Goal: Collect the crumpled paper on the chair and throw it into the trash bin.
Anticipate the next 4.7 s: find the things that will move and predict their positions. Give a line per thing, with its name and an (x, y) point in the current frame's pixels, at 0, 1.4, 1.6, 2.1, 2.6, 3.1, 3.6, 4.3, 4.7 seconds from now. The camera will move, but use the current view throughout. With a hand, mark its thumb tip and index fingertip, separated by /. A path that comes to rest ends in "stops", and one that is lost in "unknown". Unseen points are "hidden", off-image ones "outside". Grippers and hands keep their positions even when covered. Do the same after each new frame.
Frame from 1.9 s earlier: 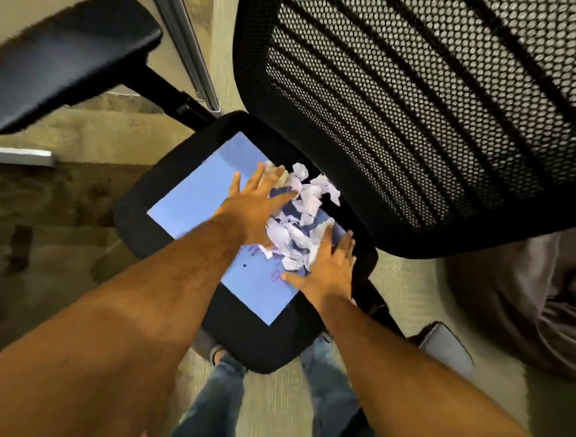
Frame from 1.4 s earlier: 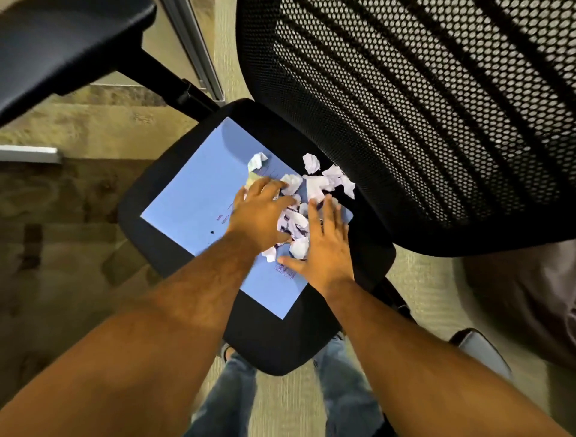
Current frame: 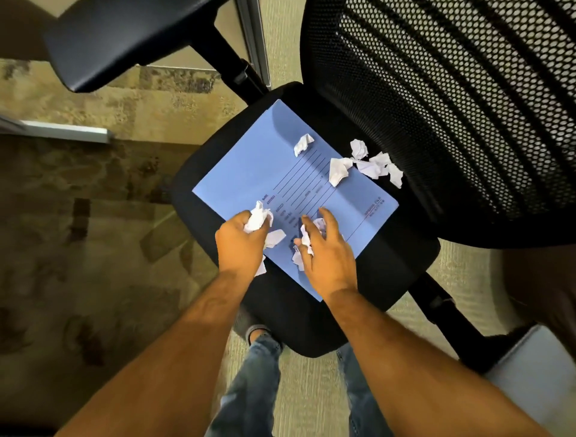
handful of crumpled paper: (257, 219) (248, 275) (228, 287) (17, 400) outside outside outside outside hidden
handful of crumpled paper: (307, 241) (300, 251) (298, 257) (177, 337) outside outside outside outside hidden
left hand: (267, 216)/(265, 225) (259, 261)/(258, 255) (242, 271)/(237, 271) (66, 365)/(75, 375) outside outside outside outside outside
right hand: (297, 248)/(306, 222) (304, 261)/(309, 254) (295, 269)/(306, 271) (163, 344)/(162, 374) outside outside outside outside outside

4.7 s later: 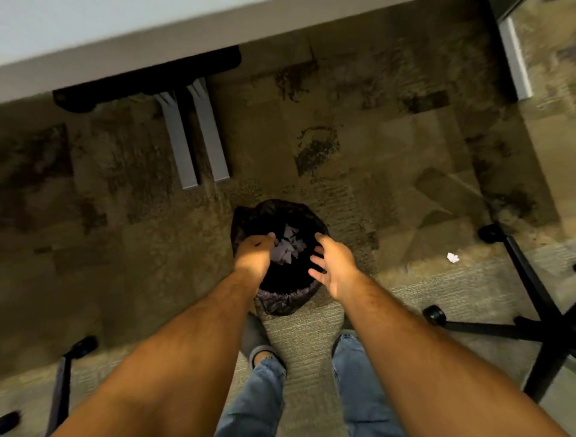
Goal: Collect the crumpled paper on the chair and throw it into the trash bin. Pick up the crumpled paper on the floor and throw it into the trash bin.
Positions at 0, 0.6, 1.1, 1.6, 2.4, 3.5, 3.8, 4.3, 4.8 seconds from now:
small crumpled paper scrap: (453, 258) (453, 258) (453, 258) (453, 258) (457, 256) (563, 242) outside (473, 237) (285, 244)
left hand: (266, 235)/(264, 239) (382, 255)/(375, 252) (545, 281)/(533, 275) outside (506, 237)/(501, 233) (565, 247)/outside outside (485, 244)/(481, 240) (286, 262)/(272, 247)
right hand: (315, 236)/(317, 241) (414, 283)/(415, 270) (566, 332)/(566, 313) outside (464, 259)/(468, 255) outside outside (498, 275)/(506, 244) (324, 260)/(317, 243)

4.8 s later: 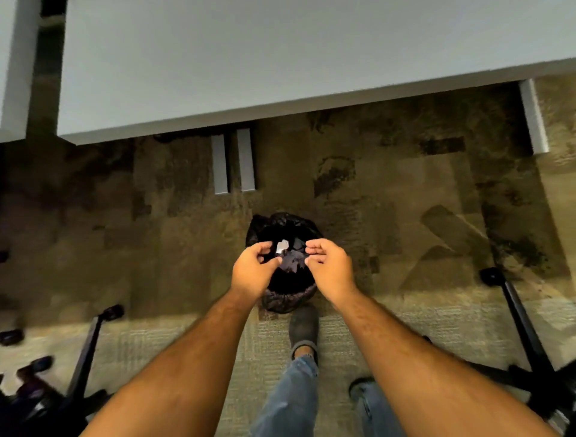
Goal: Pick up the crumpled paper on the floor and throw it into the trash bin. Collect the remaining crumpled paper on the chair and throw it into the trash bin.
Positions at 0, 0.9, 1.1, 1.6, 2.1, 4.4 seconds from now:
left hand: (280, 259)/(273, 247) (402, 272)/(396, 254) (536, 320)/(532, 298) outside outside outside
right hand: (309, 263)/(307, 249) (439, 306)/(448, 284) (571, 368)/outside outside outside outside

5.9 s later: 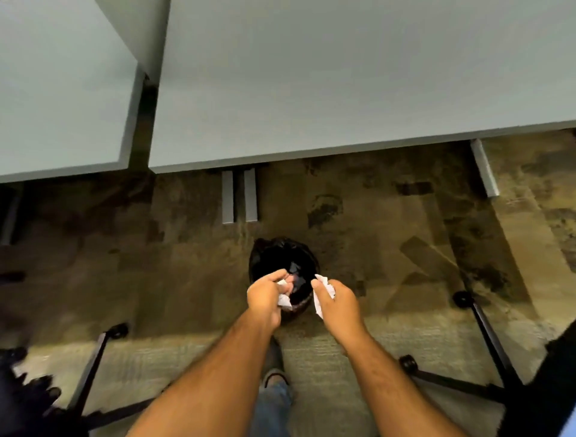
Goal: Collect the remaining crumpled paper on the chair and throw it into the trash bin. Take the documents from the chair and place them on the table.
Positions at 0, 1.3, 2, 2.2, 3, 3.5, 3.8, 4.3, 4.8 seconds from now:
left hand: (285, 292)/(284, 276) (281, 259)/(281, 258) (444, 291)/(444, 278) (557, 331)/(561, 319) outside outside outside outside outside
right hand: (313, 282)/(316, 299) (303, 261)/(305, 267) (485, 323)/(493, 311) outside outside outside outside outside outside

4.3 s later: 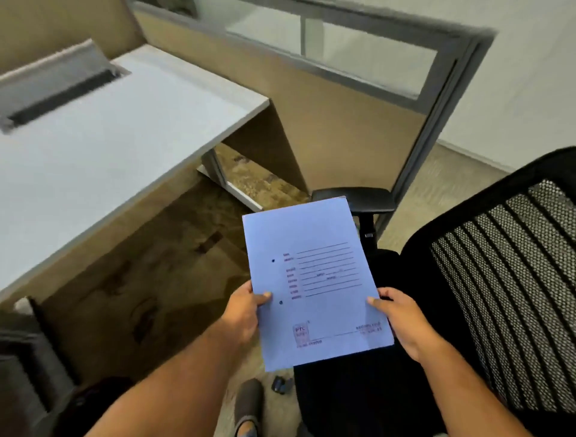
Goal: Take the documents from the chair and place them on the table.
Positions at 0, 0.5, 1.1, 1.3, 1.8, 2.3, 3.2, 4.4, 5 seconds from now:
blue document folder: (315, 281) (150, 226) outside outside outside outside outside outside outside
left hand: (269, 299)/(274, 285) (83, 274)/(82, 258) outside outside outside outside outside outside outside
right hand: (371, 302)/(368, 299) (238, 248)/(233, 240) outside outside outside outside outside outside outside

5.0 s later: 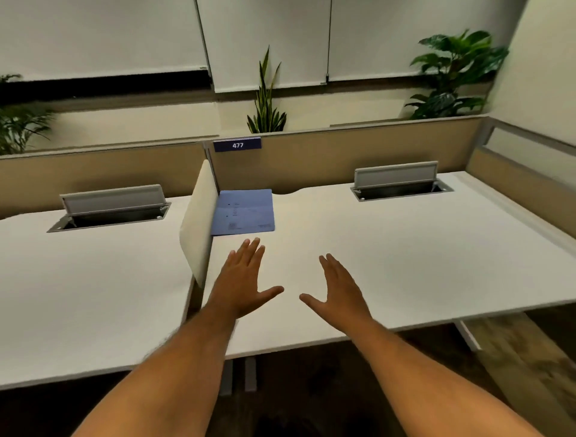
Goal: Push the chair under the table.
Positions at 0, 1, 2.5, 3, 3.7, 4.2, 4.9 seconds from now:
left hand: (284, 284)/(263, 245) outside unknown
right hand: (300, 292)/(324, 255) outside unknown

